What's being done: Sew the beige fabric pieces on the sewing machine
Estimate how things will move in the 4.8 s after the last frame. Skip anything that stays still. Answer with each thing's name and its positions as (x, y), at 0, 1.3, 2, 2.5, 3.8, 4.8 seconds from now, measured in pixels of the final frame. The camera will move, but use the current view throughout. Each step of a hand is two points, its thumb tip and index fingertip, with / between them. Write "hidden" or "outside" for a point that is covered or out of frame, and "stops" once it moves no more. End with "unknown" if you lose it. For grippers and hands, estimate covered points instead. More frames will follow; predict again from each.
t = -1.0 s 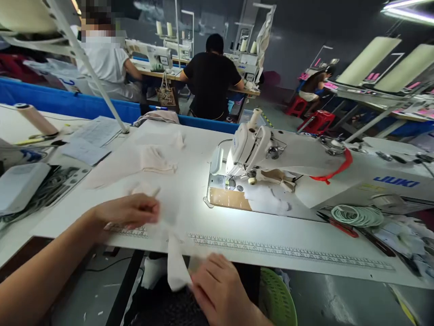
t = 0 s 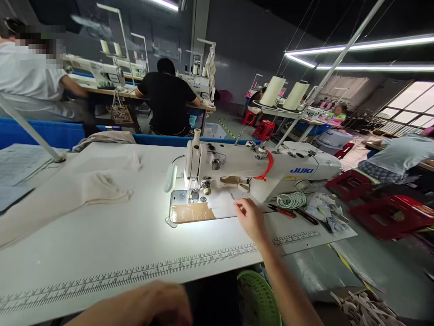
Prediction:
sheer beige fabric piece: hidden hidden (87, 199) (136, 231) (155, 230) (156, 214)
small white fabric piece: (229, 205) (223, 205) (216, 205) (186, 209) (192, 206) (194, 199)
left hand: (189, 308)/(200, 305) (155, 204)/(153, 203) (113, 188)/(110, 191) (179, 207)/(175, 212) unknown
right hand: (237, 208)/(235, 209) (233, 204)/(232, 205) (218, 211)/(212, 208) (189, 222)/(190, 220) (191, 217)/(189, 216) (204, 206)/(199, 204)

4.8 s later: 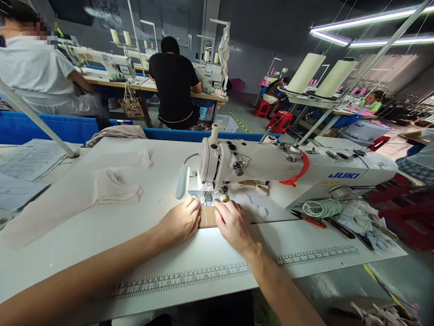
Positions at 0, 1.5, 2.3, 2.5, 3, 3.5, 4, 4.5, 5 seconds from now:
sheer beige fabric piece: (166, 217) (163, 220) (141, 252) (128, 243) (116, 250) (114, 266) (114, 227) (118, 223) (117, 221)
sheer beige fabric piece: hidden hidden hidden hidden (92, 200) (149, 267) (157, 249) (160, 240) (159, 243)
small white fabric piece: (207, 201) (204, 201) (194, 219) (191, 224) (202, 223) (199, 225) (198, 215) (203, 210) (204, 210)
left hand: (200, 216)/(205, 210) (188, 203)/(190, 204) (154, 217)/(152, 228) (145, 218)/(144, 222) (117, 183)/(121, 188) (157, 219)/(152, 230) (194, 213)/(189, 218) (200, 206)/(194, 210) (194, 208)/(191, 212)
right hand: (219, 210)/(213, 207) (218, 201)/(218, 210) unknown

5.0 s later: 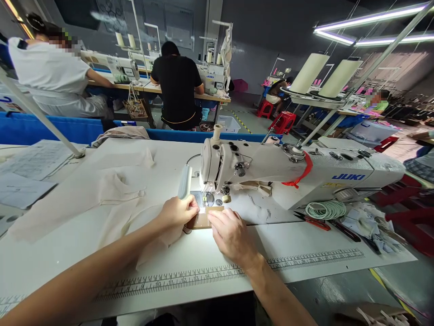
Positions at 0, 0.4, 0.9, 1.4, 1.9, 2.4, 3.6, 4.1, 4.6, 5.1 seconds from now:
sheer beige fabric piece: (121, 220) (123, 220) (119, 223) (120, 225) (118, 225) (120, 223) (119, 223) (119, 245) (118, 279) outside
sheer beige fabric piece: (161, 243) (161, 243) (160, 227) (159, 228) (158, 223) (158, 223) (158, 223) (162, 255) (171, 318) (207, 312)
small white fabric piece: (205, 211) (204, 211) (203, 207) (204, 209) (209, 202) (209, 202) (210, 201) (199, 204) (184, 257) (169, 310)
left hand: (196, 208)/(193, 213) (195, 208)/(193, 213) (195, 221)/(203, 219) (197, 228)/(204, 218) (199, 221)/(198, 221) (200, 219)/(200, 216) (201, 213)/(202, 208) unknown
right hand: (215, 224)/(206, 221) (213, 222)/(204, 213) (210, 223)/(204, 216) (211, 223)/(204, 217) (224, 214)/(213, 209) (225, 213)/(214, 211) (222, 195)/(226, 208) (211, 211)/(209, 215) outside (210, 288)/(207, 285)

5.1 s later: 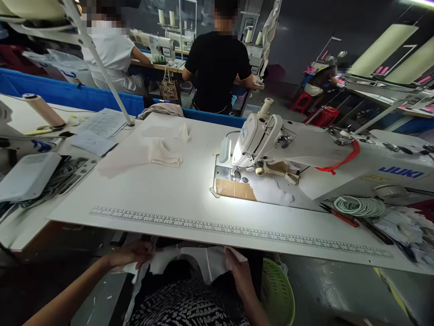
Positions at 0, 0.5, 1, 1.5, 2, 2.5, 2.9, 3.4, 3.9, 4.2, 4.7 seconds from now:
sheer beige fabric piece: hidden hidden hidden hidden hidden hidden (145, 153) (161, 165) (195, 190) stops
small white fabric piece: hidden hidden (268, 190) (275, 192) (269, 192) (268, 189) (269, 190) (240, 195) (230, 185) stops
right hand: (227, 247)/(223, 246) (234, 263)/(227, 260) (279, 191)/(276, 192) (284, 192)/(281, 192) (281, 195)/(279, 188) (281, 190)/(276, 184) (283, 189)/(277, 184) (243, 205)/(238, 193) (230, 195)/(229, 191) (231, 194)/(227, 186) (237, 191)/(232, 189)

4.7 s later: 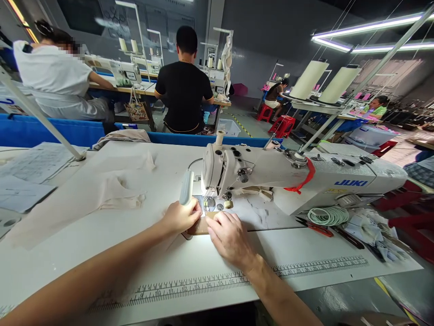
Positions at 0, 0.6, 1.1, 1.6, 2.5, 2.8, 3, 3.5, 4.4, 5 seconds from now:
sheer beige fabric piece: (163, 237) (167, 232) (167, 217) (168, 214) (167, 213) (167, 212) (166, 213) (155, 222) (112, 252) (101, 244)
small white fabric piece: (204, 215) (204, 212) (207, 207) (209, 207) (210, 206) (210, 206) (210, 206) (194, 211) (179, 228) (185, 234)
left hand: (198, 211)/(196, 214) (198, 229)/(207, 227) unknown
right hand: (210, 227)/(206, 224) (208, 225)/(205, 222) (217, 214)/(212, 213) (219, 214)/(215, 215) (224, 202)/(224, 209) (223, 199)/(225, 209) (225, 200)/(226, 209) (201, 222)/(204, 221) (186, 218)/(186, 226) (202, 237)/(196, 236)

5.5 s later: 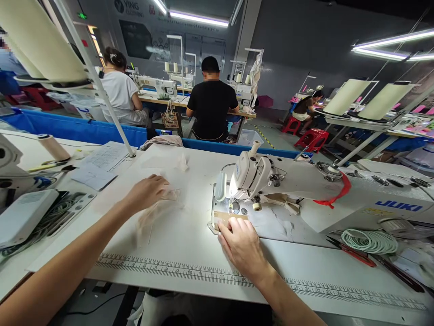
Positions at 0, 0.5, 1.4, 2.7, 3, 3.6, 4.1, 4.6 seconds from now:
sheer beige fabric piece: (151, 194) (136, 195) (197, 241) (190, 234) (187, 221) (185, 219) stops
small white fabric piece: (216, 226) (217, 226) (226, 218) (228, 219) (234, 208) stops
left hand: (163, 188)/(167, 187) (152, 165)/(152, 170) (221, 217)/(219, 220) (223, 235)/(230, 230) (225, 225)/(230, 221) (227, 222)/(231, 218) (227, 221)/(232, 217) (227, 220)/(228, 218)
right hand: (222, 233)/(219, 226) (226, 229)/(224, 220) (233, 230)/(229, 224) (240, 228)/(230, 224) (251, 218)/(243, 216) (249, 219)/(241, 215) (249, 204)/(249, 215) (247, 206)/(247, 217)

